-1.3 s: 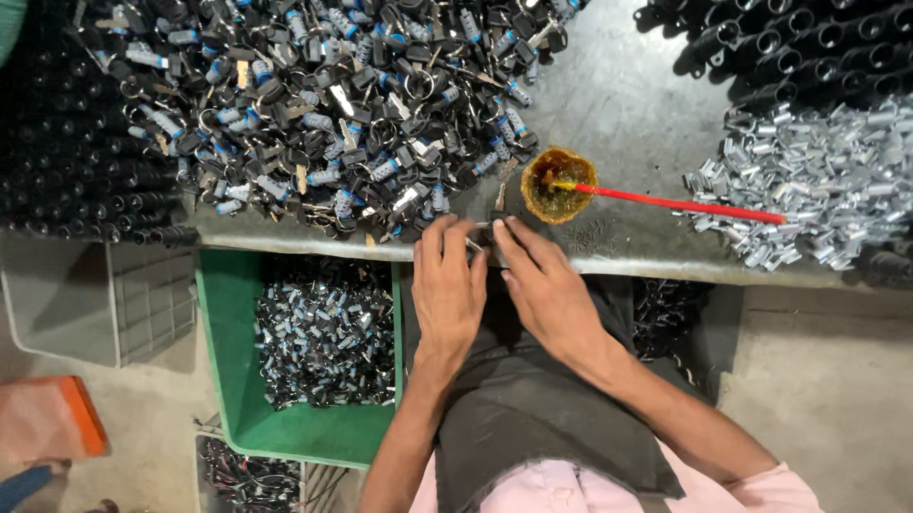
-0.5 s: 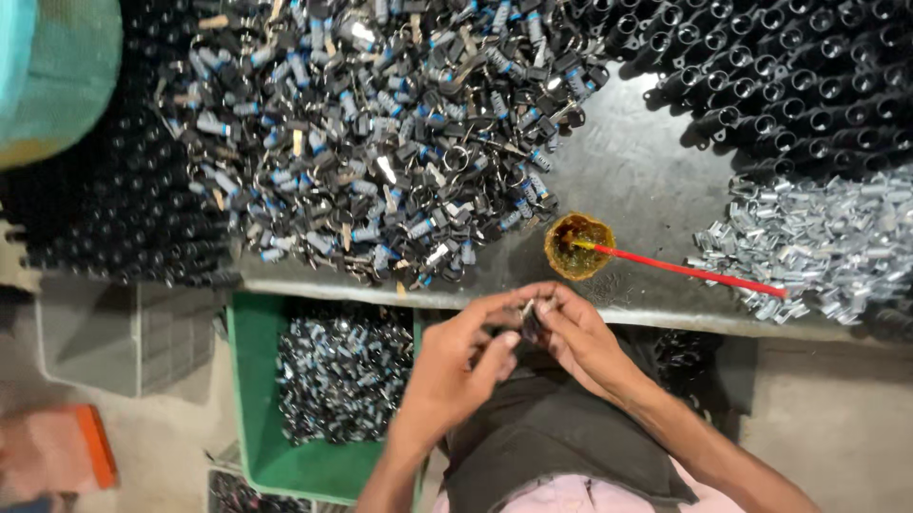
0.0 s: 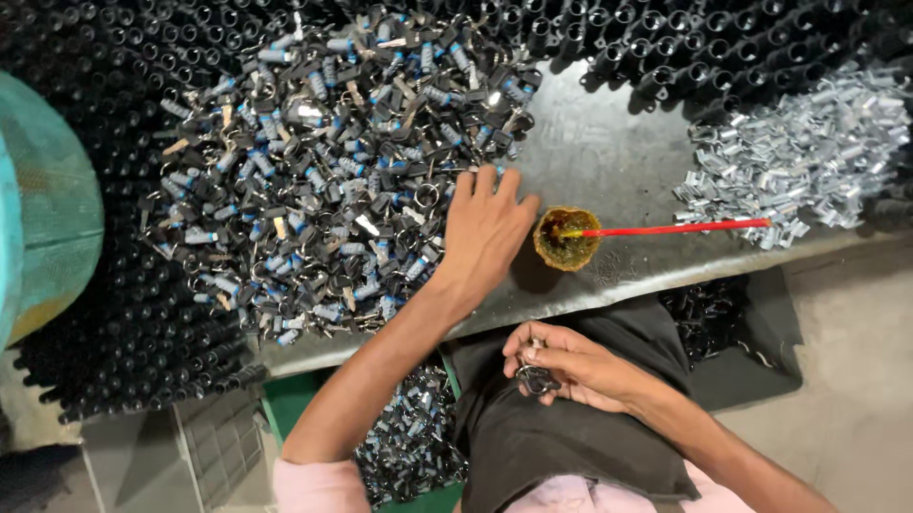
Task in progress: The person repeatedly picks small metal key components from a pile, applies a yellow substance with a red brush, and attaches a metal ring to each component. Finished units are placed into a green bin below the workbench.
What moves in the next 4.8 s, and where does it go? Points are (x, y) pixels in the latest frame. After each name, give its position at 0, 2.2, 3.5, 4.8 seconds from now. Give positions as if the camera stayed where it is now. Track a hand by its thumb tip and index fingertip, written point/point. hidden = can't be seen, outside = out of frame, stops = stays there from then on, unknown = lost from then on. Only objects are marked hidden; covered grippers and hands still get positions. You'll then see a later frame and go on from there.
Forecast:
grey-blue lock cylinder with keys: hidden (486, 324) (502, 337) (533, 313)
left hand: (506, 228)/(519, 211) (493, 316)/(486, 292) (524, 334)/(527, 329) (532, 324)/(535, 306)

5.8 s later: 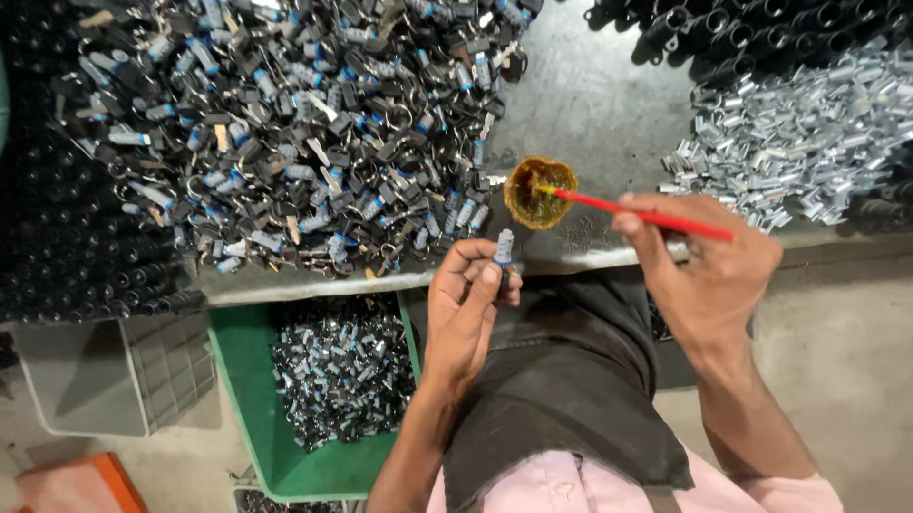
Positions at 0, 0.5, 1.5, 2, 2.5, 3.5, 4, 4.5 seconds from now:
red brush: (639, 214) (658, 217) (614, 215) (668, 221) (647, 206) (647, 206) (647, 206) (660, 218)
grey-blue lock cylinder with keys: (504, 249) (500, 233) (493, 273) (507, 235) hidden hidden hidden hidden
grey-blue lock cylinder with keys: (478, 218) (478, 218) (478, 218) (478, 218) (478, 218) (501, 299) (514, 295) (493, 279)
left hand: (491, 267)/(496, 250) (484, 247)/(496, 236) (475, 286)/(481, 274) (487, 248)/(501, 237) (411, 377)/(418, 354) (494, 310)/(504, 288) (498, 305)/(516, 290) (478, 292)/(478, 274)
right hand: (625, 213)/(636, 193) (687, 208)/(678, 206) (614, 215)/(621, 202) (685, 219)/(676, 218) (542, 298)/(534, 267) (528, 308)/(532, 301) (523, 308)/(534, 291) (629, 211)/(635, 195)

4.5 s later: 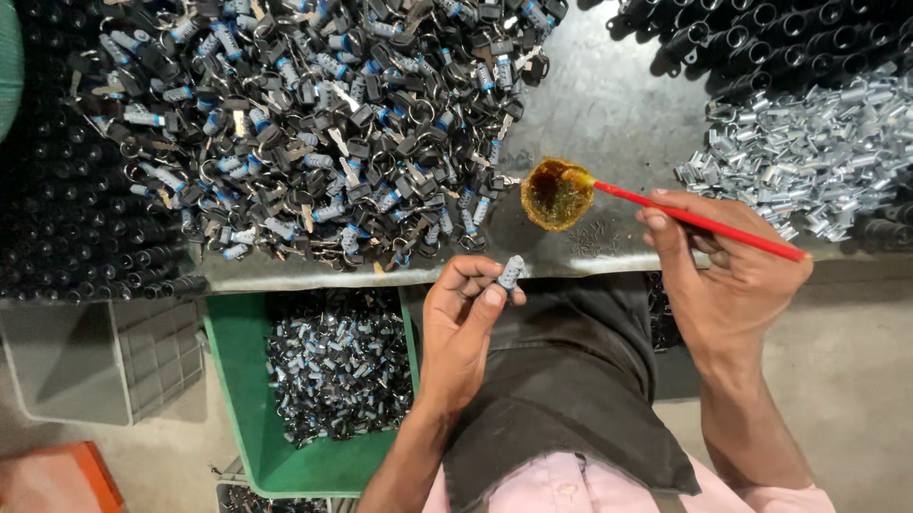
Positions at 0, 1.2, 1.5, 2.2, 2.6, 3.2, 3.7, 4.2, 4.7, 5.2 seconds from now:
red brush: (688, 217) (672, 187) (672, 187) (672, 187) (672, 187) (665, 196) (688, 224) (661, 185) stops
grey-blue lock cylinder with keys: (481, 211) (481, 211) (481, 211) (511, 290) (518, 293) (509, 268) (518, 233) hidden hidden hidden
grey-blue lock cylinder with keys: (468, 224) (468, 224) (468, 224) (468, 224) (468, 224) (468, 224) (468, 224) (468, 224) (488, 236) (474, 299)
left hand: (499, 284)/(498, 267) (418, 321)/(403, 307) (488, 225)/(469, 211) (508, 302)/(517, 282) (510, 305)/(525, 285) (501, 285)/(506, 266) (498, 241)/(514, 235) (414, 366)/(409, 356) (490, 242)/(476, 236) (481, 297)/(496, 281)
right hand: (656, 209)/(664, 194) (566, 272)/(564, 243) (553, 289)/(546, 259) (532, 306)/(536, 295) (536, 305)/(539, 295) (631, 215)/(659, 177) (693, 222)/(691, 215) (582, 271)/(577, 247) (547, 289)/(544, 258) (558, 294)/(566, 289)

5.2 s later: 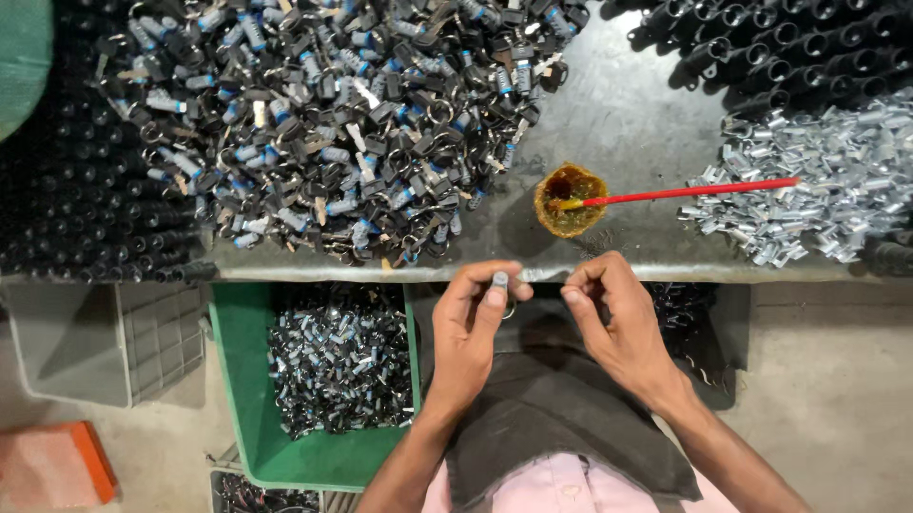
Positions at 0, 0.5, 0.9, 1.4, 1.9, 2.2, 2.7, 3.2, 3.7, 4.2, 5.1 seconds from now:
red brush: (678, 192) (678, 192) (678, 192) (678, 192) (711, 219) (709, 225) (688, 186) stops
grey-blue lock cylinder with keys: (499, 284) (531, 277) (537, 277) (537, 277) (533, 214) (530, 228) hidden hidden hidden hidden hidden
grey-blue lock cylinder with keys: hidden hidden hidden hidden hidden hidden hidden hidden (462, 245) (543, 272) (539, 280)
left hand: (497, 288)/(512, 273) (515, 281)/(534, 276) (517, 280)/(544, 275) (521, 293)/(539, 277) (511, 230)/(524, 226) (506, 245)/(524, 235) (436, 304)/(419, 288) (489, 206)/(477, 199) (462, 256)/(471, 240) (538, 284)/(548, 269) (539, 290)/(546, 273)
right hand: (570, 291)/(579, 287) (543, 295)/(548, 287) (552, 294)/(556, 286) (598, 277)/(626, 222) (698, 211)/(696, 202) (690, 211)/(692, 206) (582, 276)/(576, 247) (574, 275)/(580, 237) (571, 280)/(562, 268) (556, 281)/(565, 273) (553, 285)/(561, 273)

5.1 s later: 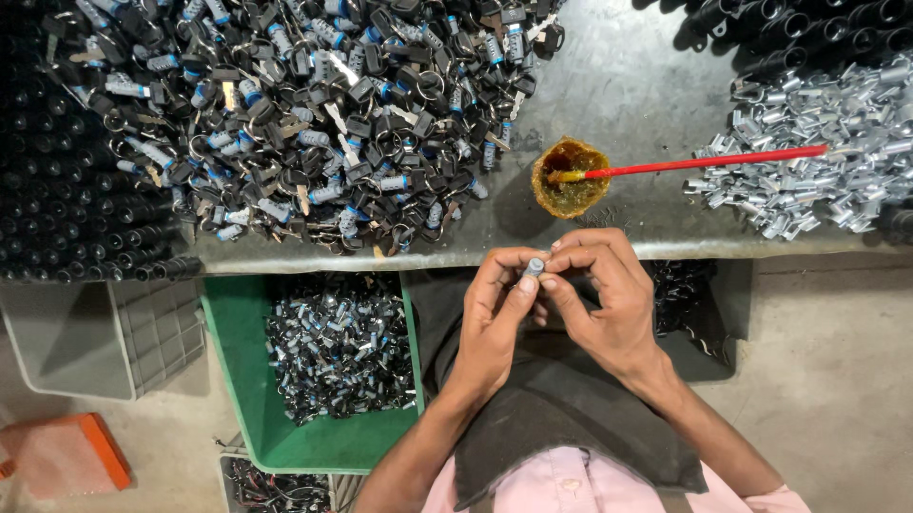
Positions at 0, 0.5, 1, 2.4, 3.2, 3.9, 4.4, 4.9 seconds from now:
grey-blue lock cylinder with keys: (534, 269) (540, 272) (540, 275) (566, 385) (564, 385) (524, 289) (532, 287) (535, 287)
left hand: (533, 280)/(541, 262) (535, 284)/(544, 265) (538, 285)/(547, 265) (564, 402)/(576, 354) (559, 400)/(549, 377) (522, 307)/(515, 288) (530, 302)/(522, 286) (536, 303)/(525, 290)
right hand: (548, 273)/(556, 262) (549, 274)/(563, 265) (550, 278)/(570, 270) (558, 342)/(550, 307) (555, 338)/(537, 327) (584, 341)/(553, 291) (580, 340)/(552, 291) (570, 329)/(550, 283)

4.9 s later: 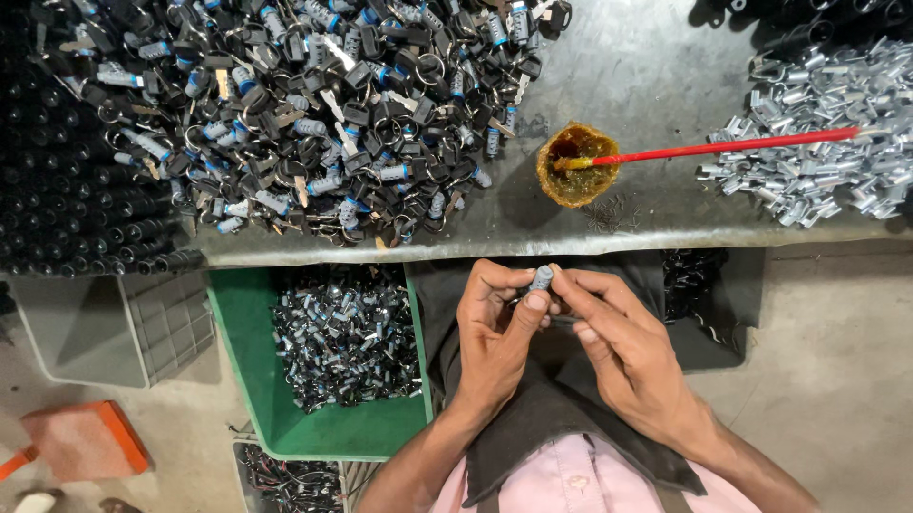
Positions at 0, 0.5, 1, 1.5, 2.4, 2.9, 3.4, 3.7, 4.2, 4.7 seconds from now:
red brush: (710, 148) (710, 148) (710, 148) (710, 148) (710, 148) (710, 148) (710, 148) (659, 178) (722, 213) (703, 173)
grey-blue lock cylinder with keys: (481, 177) (481, 177) (481, 177) (502, 183) (498, 250) (526, 271) (523, 276) (520, 223) (530, 210) hidden
left hand: (542, 297)/(530, 283) (532, 295)/(534, 284) (416, 285)/(415, 264) (495, 178)/(493, 168) (499, 259)/(507, 239) (516, 283)/(527, 264) (509, 289)/(524, 268) (505, 234)/(514, 222) (508, 221)/(526, 214) (394, 351)/(398, 337)
right hand: (577, 324)/(556, 276) (559, 335)/(556, 270) (586, 259)/(588, 221) (559, 261)/(563, 212) (566, 261)/(567, 236) (537, 285)/(545, 274) (597, 267)/(636, 202) (669, 180)/(677, 163) (738, 211)/(744, 207) (592, 260)/(586, 221)

